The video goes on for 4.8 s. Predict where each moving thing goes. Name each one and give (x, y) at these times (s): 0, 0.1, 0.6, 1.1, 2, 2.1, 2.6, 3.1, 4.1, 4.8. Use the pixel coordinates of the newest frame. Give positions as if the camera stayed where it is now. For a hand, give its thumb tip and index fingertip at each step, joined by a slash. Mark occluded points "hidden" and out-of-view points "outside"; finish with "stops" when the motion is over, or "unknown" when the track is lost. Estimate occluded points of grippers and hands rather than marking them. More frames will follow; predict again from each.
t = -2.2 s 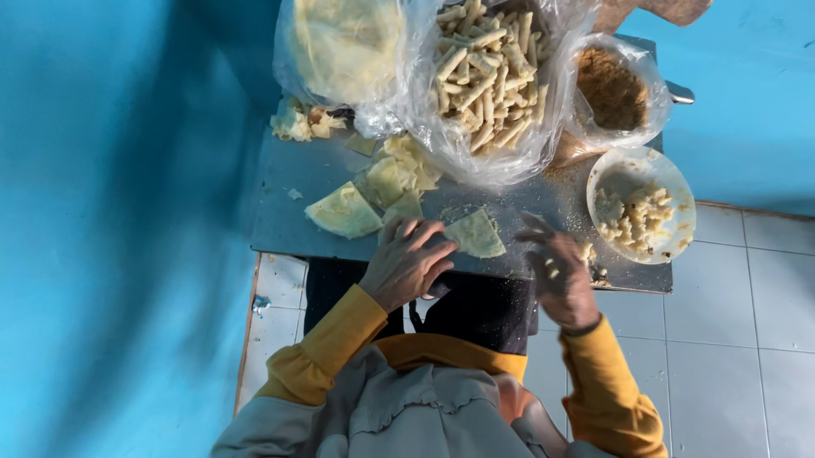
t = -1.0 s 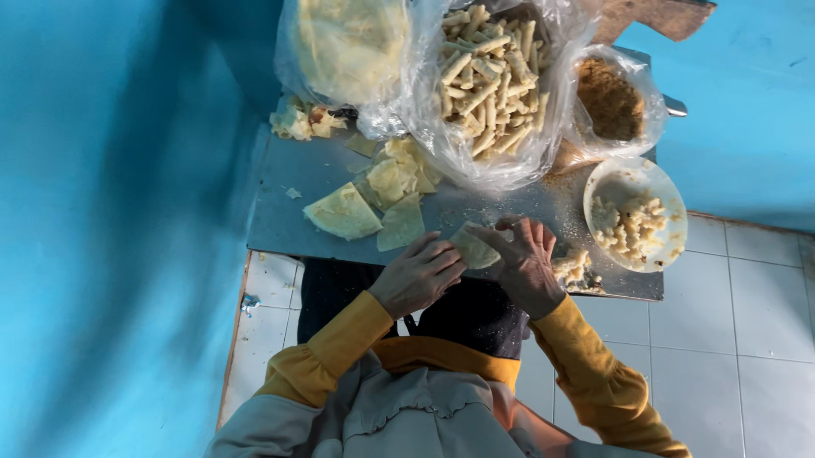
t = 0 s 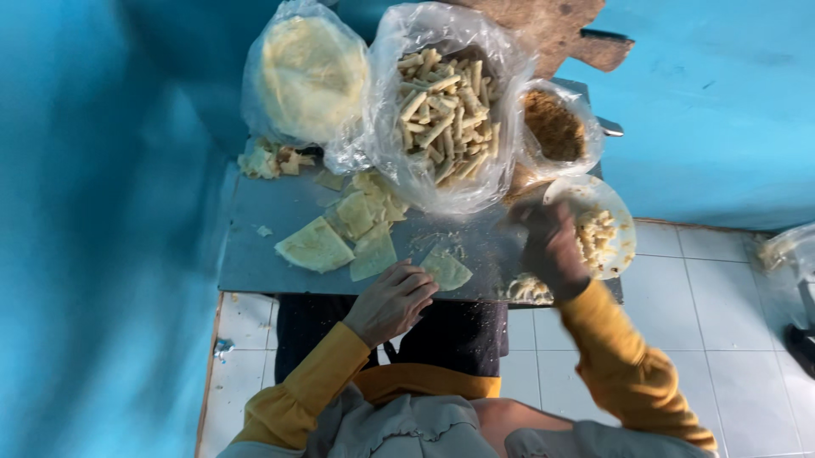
triangular pastry wrapper: (446, 270) (446, 267) (444, 268) (443, 269) (446, 273) (448, 274) (451, 264) (457, 261) (438, 247) hidden
left hand: (429, 304)/(434, 288) (429, 302)/(435, 287) (427, 304)/(434, 288) (425, 287)/(410, 275) (430, 284)/(425, 280) (430, 289)/(431, 281) (450, 297)/(450, 282) (449, 290)/(448, 271) (435, 276)/(432, 263) (375, 258)/(374, 256)
right hand: (536, 228)/(504, 223) (565, 174)/(543, 155) (530, 142)/(529, 113) (559, 205)/(539, 169) (474, 272)/(472, 243) (477, 271)/(473, 240) (468, 290)/(461, 248) (461, 279)/(463, 245) (448, 262)/(448, 231) (442, 204)/(477, 161)

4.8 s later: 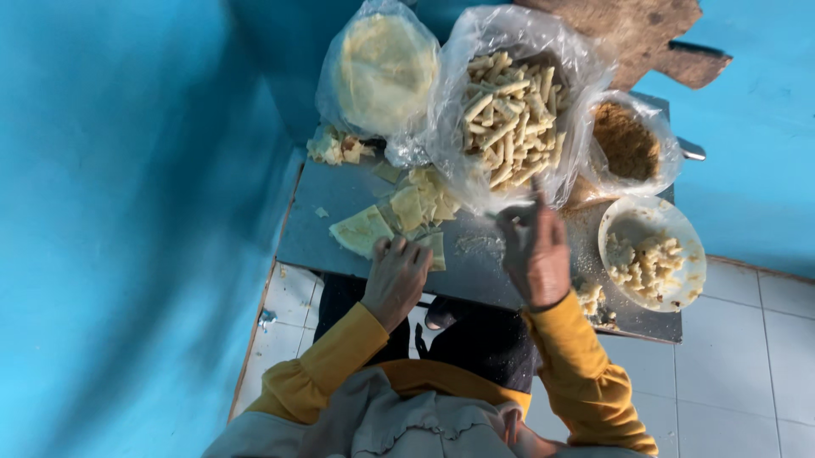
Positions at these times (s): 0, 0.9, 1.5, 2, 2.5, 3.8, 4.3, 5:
triangular pastry wrapper: (430, 249) (480, 275) (499, 284) (494, 287) (482, 290) (489, 286) (492, 282) (481, 285)
left hand: (423, 263)/(422, 260) (468, 311)/(465, 279) (477, 311)/(471, 290) (480, 313)/(478, 295) (462, 317)/(480, 298) (480, 307)/(478, 301) (474, 310)/(476, 299) (460, 305)/(455, 286)
right hand: (497, 217)/(540, 177) (500, 296)/(508, 261) (518, 296)/(522, 264) (587, 342)/(558, 314) (511, 295)/(486, 266) (550, 278)/(531, 257) (595, 144)/(601, 119) (600, 247)/(583, 189)

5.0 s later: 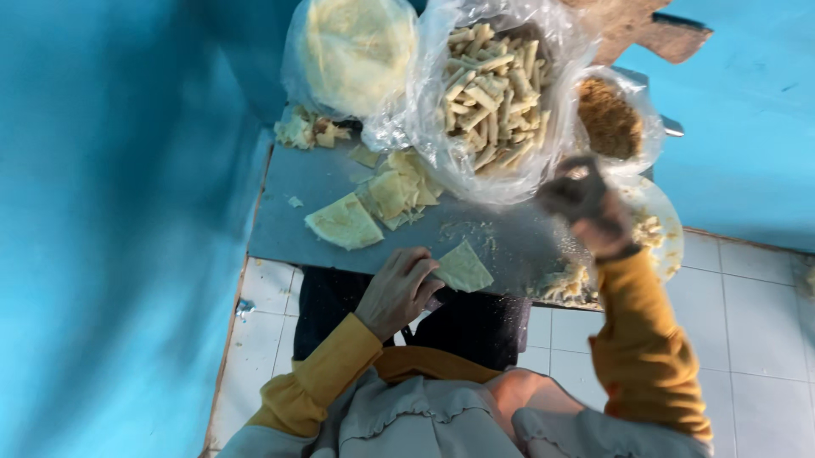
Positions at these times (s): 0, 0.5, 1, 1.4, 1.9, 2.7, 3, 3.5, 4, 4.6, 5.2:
triangular pastry wrapper: (463, 268) (461, 268) (466, 267) (465, 264) (468, 250) (470, 253) (469, 248) hidden hidden hidden hidden
stack of triangular pastry wrappers: (344, 223) (344, 223) (344, 223) (344, 223) (344, 223) (344, 223) (344, 223) (344, 223) (351, 221) (333, 220) (503, 257)
left hand: (439, 286)/(434, 268) (438, 275)/(430, 266) (450, 280)/(445, 266) (450, 288)/(459, 272) (450, 273)/(456, 262) (452, 262)/(455, 254) (450, 265)/(451, 253) (478, 258)/(459, 215) (341, 221)/(329, 195) (331, 220)/(326, 190) (313, 233)/(316, 218)
right hand: (579, 224)/(561, 166) (496, 284)/(485, 270) (494, 277)/(499, 244) (489, 275)/(485, 242) (469, 270)/(473, 227) (475, 260)/(491, 233) (474, 255)/(486, 220) (487, 261)/(484, 217) (527, 165)/(550, 128) (342, 234)/(330, 184) (504, 251)/(515, 214)

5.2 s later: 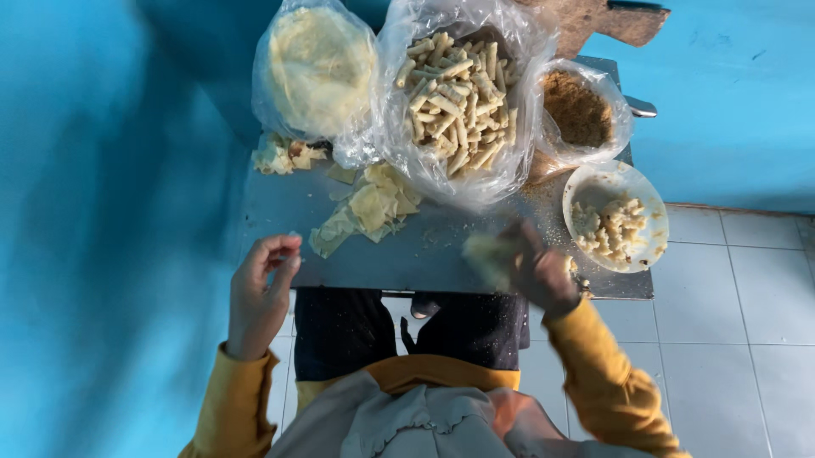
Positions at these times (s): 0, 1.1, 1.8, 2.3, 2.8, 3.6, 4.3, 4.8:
stack of triangular pastry wrappers: (490, 258) (437, 264) (439, 270) (435, 256) (438, 254) (447, 270) (339, 239) (339, 239)
triangular pastry wrapper: hidden hidden hidden hidden hidden (467, 250) (454, 262) (458, 265)
left hand: (298, 255)/(300, 241) (417, 267)/(429, 251) (416, 262)/(422, 252) (440, 268)/(430, 241) (441, 267)/(430, 243) (437, 270)/(429, 253) (434, 291)/(433, 275) (439, 296)/(444, 282)
right hand: (491, 252)/(497, 214) (449, 271)/(471, 229) (466, 214)/(484, 166) (458, 274)/(461, 225) (461, 272)/(465, 230) (485, 256)/(485, 225) (510, 274)/(528, 252) (569, 323)/(537, 285)

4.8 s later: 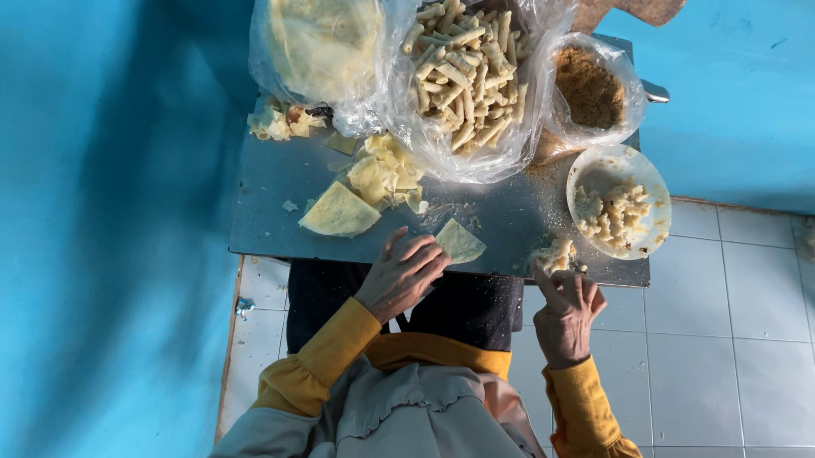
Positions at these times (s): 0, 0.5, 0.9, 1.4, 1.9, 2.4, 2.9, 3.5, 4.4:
left hand: (438, 274)/(444, 259) (437, 272)/(441, 258) (436, 273)/(442, 256) (434, 275)/(440, 259) (434, 276)/(439, 260) (437, 275)/(439, 256) (429, 257)/(420, 251) (427, 251)/(423, 250) (437, 271)/(447, 254)
right hand: (566, 305)/(537, 266) (478, 256)/(455, 229) (489, 242)/(467, 224) (484, 276)/(454, 245) (590, 115)/(580, 93) (558, 97)/(575, 65) (475, 225)/(487, 195) (484, 253)/(483, 226) (471, 258)/(474, 212)

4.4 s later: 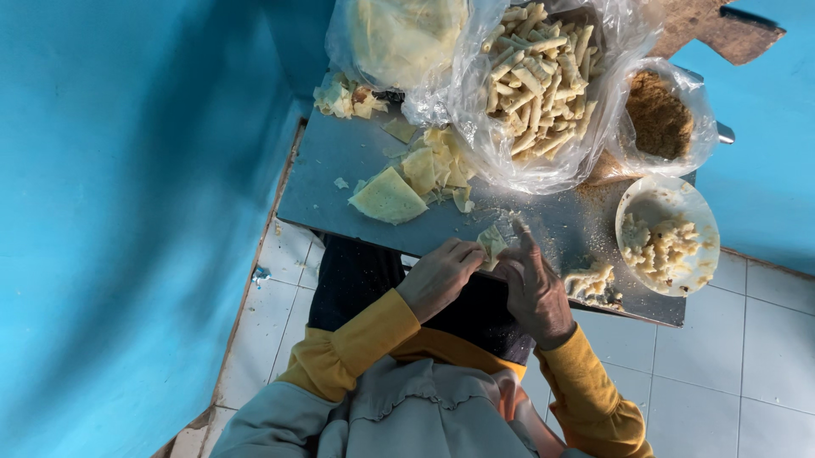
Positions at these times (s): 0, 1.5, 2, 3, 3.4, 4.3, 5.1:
triangular pastry wrapper: (492, 246) (491, 245) (490, 238) (488, 226) (488, 221) hidden hidden
left hand: (468, 271)/(481, 256) (481, 245)/(485, 239) (476, 242)/(480, 236) (474, 271)/(472, 245) (476, 252)/(465, 207) (365, 200)/(374, 176) (385, 195)/(377, 175)
right hand: (506, 264)/(520, 220) (494, 250)/(508, 191) (496, 244)/(507, 194) (499, 273)/(501, 234) (508, 245)/(510, 206) (405, 200)/(409, 160) (403, 193)/(413, 152)

